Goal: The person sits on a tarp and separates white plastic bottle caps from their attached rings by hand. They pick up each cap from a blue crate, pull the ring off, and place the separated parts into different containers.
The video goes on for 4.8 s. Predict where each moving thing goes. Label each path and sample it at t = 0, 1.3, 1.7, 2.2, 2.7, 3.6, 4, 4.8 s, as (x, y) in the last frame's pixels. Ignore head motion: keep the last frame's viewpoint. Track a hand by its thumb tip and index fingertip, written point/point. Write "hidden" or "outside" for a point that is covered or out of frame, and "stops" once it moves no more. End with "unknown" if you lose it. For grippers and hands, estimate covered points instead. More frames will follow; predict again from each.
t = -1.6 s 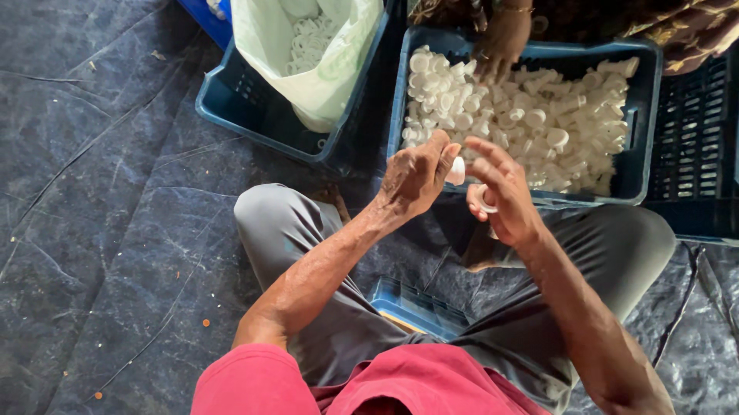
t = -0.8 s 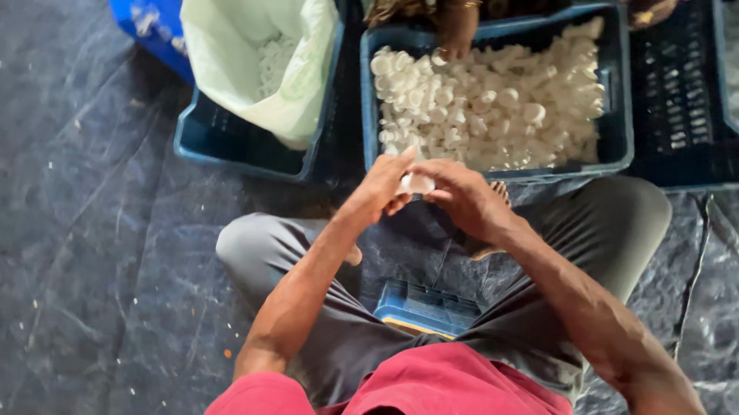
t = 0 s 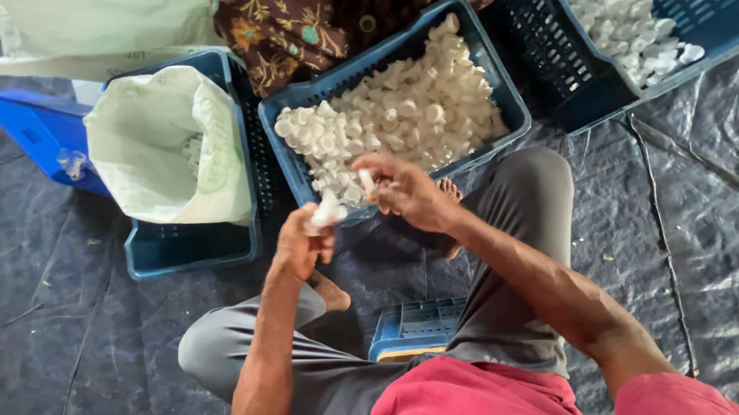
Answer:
bunch of white plastic rings: (367, 182) (464, 139) (438, 145) (384, 181) (380, 216) (392, 217) stops
white plastic cap: hidden hidden (368, 162) (327, 184) (343, 196) (345, 203) (338, 204) (347, 204)
left hand: (309, 203)/(329, 220) (373, 167)/(382, 153) (372, 166)/(367, 144) (341, 195)/(322, 175) (346, 215)/(332, 207) (345, 219)/(333, 211) stops
right hand: (373, 195)/(356, 163) (459, 103)/(464, 104) (423, 122)/(427, 120) (371, 152)/(370, 166) (346, 198)/(338, 192) (354, 200)/(344, 191) (362, 198)/(349, 181) (365, 196)/(352, 190)

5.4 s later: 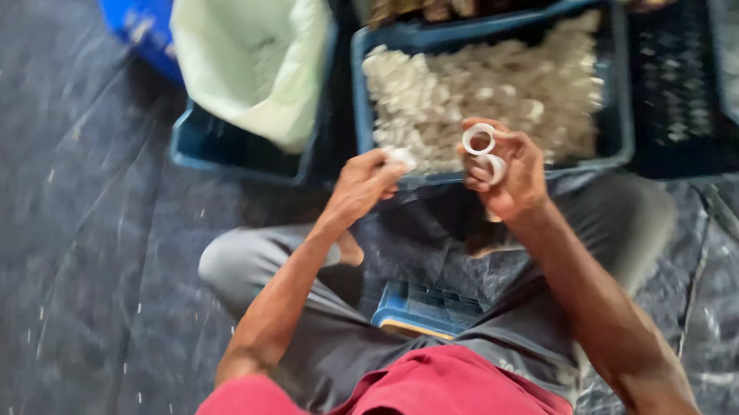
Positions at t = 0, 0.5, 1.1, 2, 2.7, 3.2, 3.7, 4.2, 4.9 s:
bunch of white plastic rings: (487, 161) (495, 160) (569, 146) (461, 169) (441, 182) (445, 177) (445, 182) stops
white plastic cap: (400, 159) outside hidden hidden hidden hidden hidden hidden hidden
white plastic cap: hidden hidden hidden (393, 146) (415, 160) stops
left hand: (399, 164)/(399, 170) (662, 4)/(654, 3) (418, 129)/(421, 129) (391, 146)/(386, 131) (408, 156)/(398, 151) (405, 146)/(399, 150) (411, 152)/(401, 150) stops
right hand: (497, 130)/(466, 122) (495, 130)/(497, 127) (572, 115)/(580, 106) (452, 155)/(446, 133) (427, 157)/(416, 155) (429, 156)/(426, 140) (429, 154)/(419, 150) (437, 148)/(425, 153) (436, 147)/(418, 160)

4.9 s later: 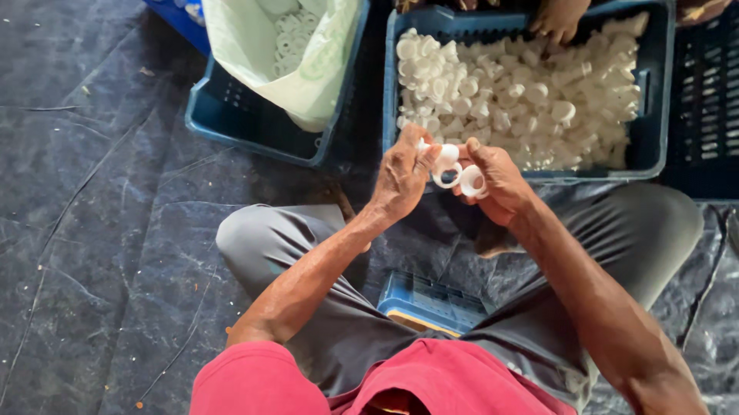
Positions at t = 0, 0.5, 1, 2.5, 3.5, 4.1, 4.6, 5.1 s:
bunch of white plastic rings: (471, 181) (455, 183) (435, 109) hidden hidden hidden hidden hidden
white plastic cap: (443, 154) (445, 146) (384, 131) hidden hidden hidden hidden hidden
white plastic cap: hidden hidden hidden hidden (481, 131) (464, 142) (458, 148) (456, 152)
left hand: (436, 146)/(427, 143) (436, 146)/(427, 144) (370, 121)/(373, 129) (410, 110)/(415, 109) (474, 150)/(467, 129) (452, 152)/(450, 138) (444, 138)/(444, 146) (443, 141)/(441, 148)
right hand: (466, 140)/(444, 152) (467, 154)/(451, 154) (439, 67)/(416, 80) (582, 141)/(580, 137) (491, 146)/(492, 136) (477, 131)/(464, 144) (460, 155)/(465, 124) (464, 147)/(455, 138)

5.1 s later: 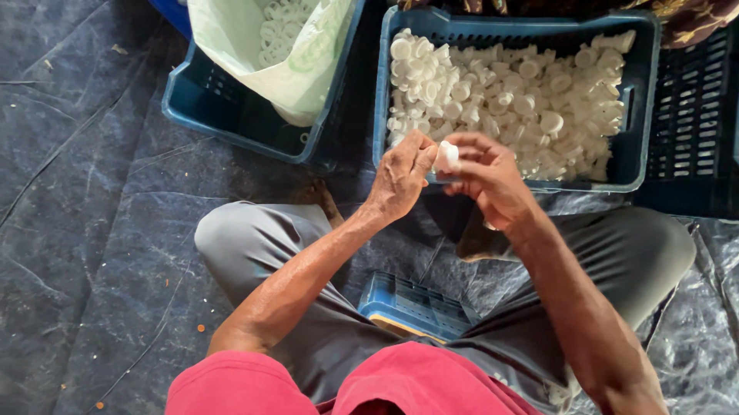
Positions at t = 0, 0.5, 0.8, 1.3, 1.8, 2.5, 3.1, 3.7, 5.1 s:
white plastic cap: (446, 158) (445, 158) (431, 155) (407, 148) (409, 167) (413, 201) (407, 193) (412, 201) (410, 205)
bunch of white plastic rings: hidden hidden (450, 166) (501, 173) (510, 165) hidden hidden (468, 166) (472, 187)
white plastic cap: hidden hidden hidden hidden hidden (452, 154) (436, 150) (438, 158) (439, 163)
left hand: (434, 147)/(431, 153) (432, 151)/(428, 155) (418, 147)/(420, 156) (412, 120)/(412, 123) (423, 101)/(426, 96) (450, 165)/(446, 136) (428, 149)/(432, 144) (441, 167)/(437, 162) (442, 173)/(435, 164)
right hand: (454, 154)/(446, 144) (472, 157)/(460, 147) (458, 167)/(458, 150) (505, 134)/(496, 146) (513, 136)/(503, 133) (465, 153)/(456, 141) (448, 168)/(451, 132) (453, 175)/(455, 142) (458, 169)/(448, 147)

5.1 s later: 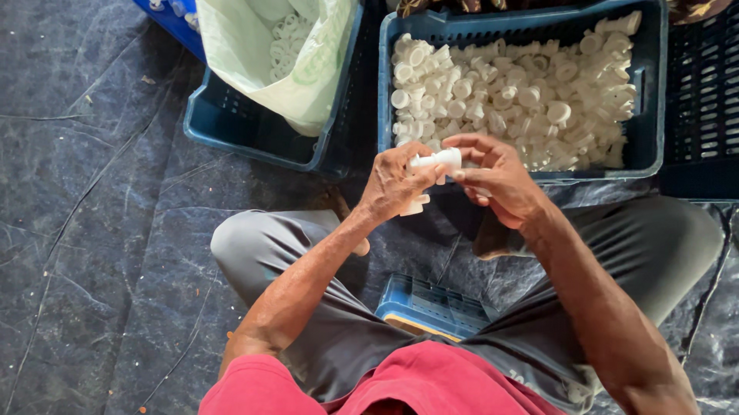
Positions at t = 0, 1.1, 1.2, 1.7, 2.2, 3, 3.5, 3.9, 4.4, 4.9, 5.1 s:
bunch of white plastic rings: (476, 182) (715, 167) (700, 156) (632, 159) (587, 149) (472, 187) (471, 192) (471, 197) (470, 201) (472, 205) (460, 197)
white plastic cap: hidden hidden hidden hidden (436, 135) (446, 157) (444, 160) (435, 159) (438, 165) (435, 165) (440, 174)
left hand: (442, 171)/(437, 162) outside (675, 54)/(670, 42) (434, 147)/(441, 139) (436, 140)/(429, 138) (441, 165)/(437, 145) (431, 139)/(424, 154) (423, 140)/(427, 162) (426, 147)/(420, 153) (425, 147)/(418, 155) (427, 154)/(421, 160)
right hand: (460, 166)/(449, 145) outside/(711, 147) (726, 131)/(712, 124) (687, 111)/(641, 155) (600, 110)/(597, 120) (464, 145)/(449, 161) (446, 157)/(443, 142) (432, 176)/(443, 148) (452, 168)/(442, 153) (459, 172)/(445, 154) (447, 156)/(433, 168)

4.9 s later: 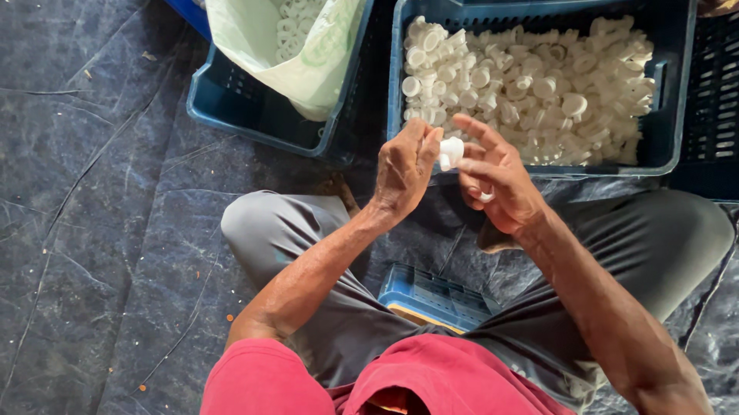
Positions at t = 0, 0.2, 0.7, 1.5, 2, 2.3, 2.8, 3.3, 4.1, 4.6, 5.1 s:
bunch of white plastic rings: (486, 195) (474, 186) (479, 175) (544, 147) (681, 143) (655, 148) (623, 139) (525, 157) (473, 171) stops
white plastic cap: (450, 152) (455, 161) (438, 156) (413, 143) hidden hidden hidden hidden hidden hidden hidden
white plastic cap: hidden hidden hidden hidden hidden hidden hidden (438, 125) (450, 143) (452, 141) (457, 143)
left hand: (441, 133)/(433, 140) (443, 140)/(436, 146) (428, 129)/(425, 160) (404, 132)/(408, 149) (732, 25)/(721, 16) (489, 99)/(490, 99) (455, 136)/(454, 134) (439, 138)/(441, 101) (443, 134)/(442, 145) (450, 144)/(441, 133) (456, 133)/(441, 135)
right hand: (474, 160)/(460, 141) (464, 142)/(447, 155) (450, 179)/(456, 134) (559, 126)/(532, 99) (737, 111)/(682, 107) (699, 105)/(674, 98) (650, 94)/(641, 110) (529, 110)/(510, 123) (464, 137)/(458, 146) (458, 145)/(452, 138) (456, 149)/(450, 139)

